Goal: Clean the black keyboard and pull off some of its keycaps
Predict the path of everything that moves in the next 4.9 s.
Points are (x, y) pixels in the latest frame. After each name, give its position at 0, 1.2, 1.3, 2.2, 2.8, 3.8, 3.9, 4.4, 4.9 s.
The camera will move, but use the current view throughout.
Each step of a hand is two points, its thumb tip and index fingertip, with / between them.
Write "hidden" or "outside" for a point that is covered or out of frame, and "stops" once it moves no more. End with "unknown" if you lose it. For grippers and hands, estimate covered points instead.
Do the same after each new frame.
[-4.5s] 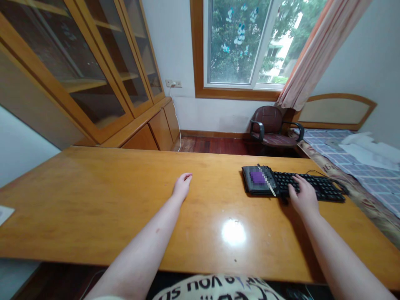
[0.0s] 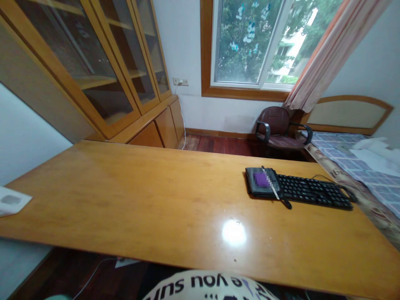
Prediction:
black wired keyboard: (299, 189) (299, 189) (299, 189) (299, 189) (299, 189) (294, 188) (289, 187) (242, 192) (227, 188)
slim pale cleaning brush: (271, 184) (271, 184) (271, 184) (269, 190) (256, 187) (143, 170) stops

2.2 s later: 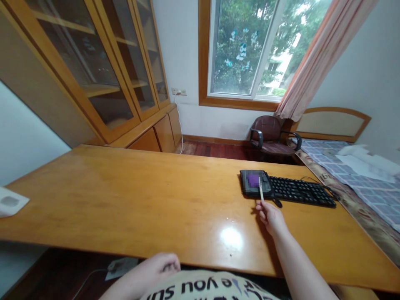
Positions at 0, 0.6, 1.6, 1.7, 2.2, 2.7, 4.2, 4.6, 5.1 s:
black wired keyboard: (288, 189) (288, 189) (285, 189) (280, 187) (237, 192) (223, 190) (166, 174) stops
dark zip pouch with strap: (256, 185) (256, 185) (256, 185) (256, 185) (256, 185) (256, 185) (138, 175) stops
slim pale cleaning brush: (261, 189) (249, 188) (142, 173) stops
right hand: (260, 200)/(258, 203) (249, 200)/(246, 203) (279, 188)/(280, 184) (274, 189)/(276, 184) (232, 196)/(235, 188) (257, 197)/(264, 192) (222, 195)/(222, 191) (224, 195)/(223, 195) (224, 196)/(224, 197)

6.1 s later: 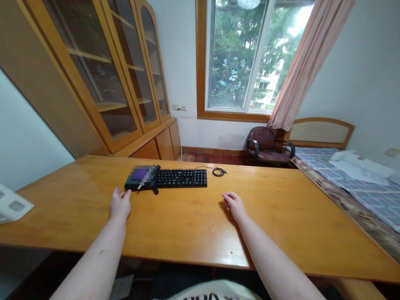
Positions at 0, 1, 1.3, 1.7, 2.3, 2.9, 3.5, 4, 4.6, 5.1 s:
black wired keyboard: (168, 178) (168, 178) (168, 178) (168, 178) (168, 178) (168, 178) (167, 178) (173, 179) (195, 182) (196, 183)
left hand: (130, 190)/(118, 187) (179, 204)/(183, 199) (207, 198)/(208, 187) (211, 200)/(210, 185) unknown
right hand: (223, 195)/(224, 198) (226, 195)/(226, 194) (231, 190)/(231, 189) (224, 195)/(233, 181) unknown

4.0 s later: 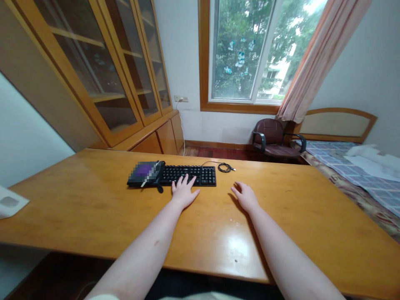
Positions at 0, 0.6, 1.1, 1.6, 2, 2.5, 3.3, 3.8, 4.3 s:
black wired keyboard: (173, 175) (197, 179) (198, 180) (211, 181) (222, 182) stops
dark zip pouch with strap: (146, 175) (146, 175) (146, 175) (183, 177) (193, 179) (194, 179) (199, 184) (202, 185) (209, 188)
left hand: (199, 190)/(195, 177) (209, 194)/(210, 181) (144, 170)/(154, 167) (167, 171)/(172, 170) (180, 174)/(180, 172) (185, 176)/(181, 175) (190, 185)/(191, 183) (195, 185)/(192, 175) (202, 188)/(200, 177)
right hand: (232, 188)/(234, 183) (237, 184)/(240, 177) (237, 184)/(239, 176) (245, 181)/(251, 177) (252, 180)/(261, 177) (246, 181)/(249, 174) (237, 186)/(236, 181) (228, 193)/(228, 190) (231, 188)/(227, 191)

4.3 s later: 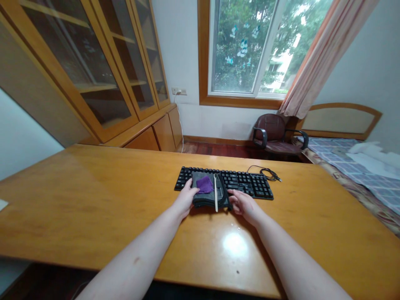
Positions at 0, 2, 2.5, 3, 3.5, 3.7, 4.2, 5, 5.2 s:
black wired keyboard: (224, 182) (224, 182) (224, 182) (224, 182) (223, 182) (222, 187) (221, 176) (208, 181) (214, 184)
dark zip pouch with strap: (209, 191) (233, 193) (315, 205) (318, 208) (321, 211) stops
left hand: (201, 190)/(198, 177) (216, 204)/(218, 197) (215, 205)/(217, 200) (215, 202)/(216, 198) (189, 183)/(179, 175) (184, 179)/(174, 174) (181, 175)/(173, 170) (202, 190)/(202, 175) (205, 196)/(205, 175)
right hand: (233, 190)/(228, 193) (240, 190)/(241, 185) (315, 197)/(327, 204) unknown

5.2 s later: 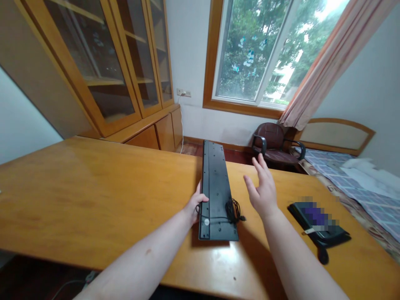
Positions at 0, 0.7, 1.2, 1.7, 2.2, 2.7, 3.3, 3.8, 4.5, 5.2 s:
black wired keyboard: (216, 188) (218, 192) (219, 191) (220, 193) (215, 185) (214, 182) (221, 173) (217, 179) (213, 180) (210, 177)
left hand: (207, 200)/(207, 179) (208, 205)/(207, 180) (209, 206)/(208, 180) (212, 209)/(208, 180) (210, 200)/(207, 179) (207, 194)/(205, 174) (199, 184)/(195, 176) (166, 166)/(167, 164) (166, 167)/(166, 171) (163, 167)/(164, 169)
right hand: (245, 179)/(250, 161) (225, 168)/(233, 153) (232, 166)/(243, 151) (219, 177)/(223, 163) (208, 238)/(210, 203) (230, 226)/(226, 208) (260, 189)/(260, 185) (260, 191)/(258, 190) (262, 185)/(251, 189) (260, 200)/(257, 201)

